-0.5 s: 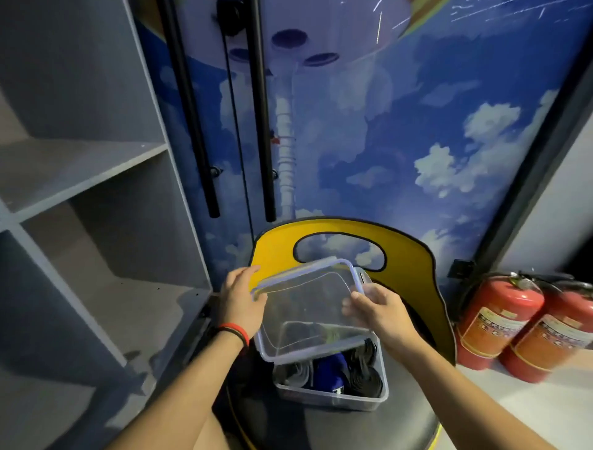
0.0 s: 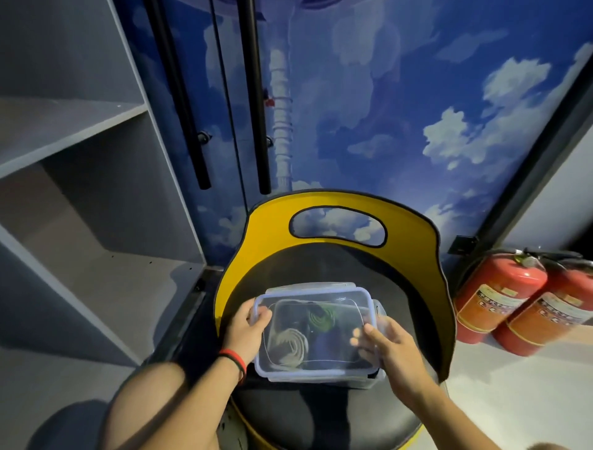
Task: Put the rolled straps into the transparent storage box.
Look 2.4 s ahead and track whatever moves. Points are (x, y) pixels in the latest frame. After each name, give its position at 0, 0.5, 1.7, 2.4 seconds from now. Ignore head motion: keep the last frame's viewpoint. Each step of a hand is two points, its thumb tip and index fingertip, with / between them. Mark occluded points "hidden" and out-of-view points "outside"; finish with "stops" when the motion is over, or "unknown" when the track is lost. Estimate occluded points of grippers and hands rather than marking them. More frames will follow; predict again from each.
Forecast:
transparent box lid with blue rim: (316, 333) (326, 336) stops
left hand: (268, 310)/(268, 305) (287, 305)/(287, 293) (322, 356)/(295, 306) (313, 378)/(302, 307)
right hand: (366, 327)/(362, 323) (375, 337)/(379, 329) (351, 314)/(343, 297) (319, 310)/(346, 298)

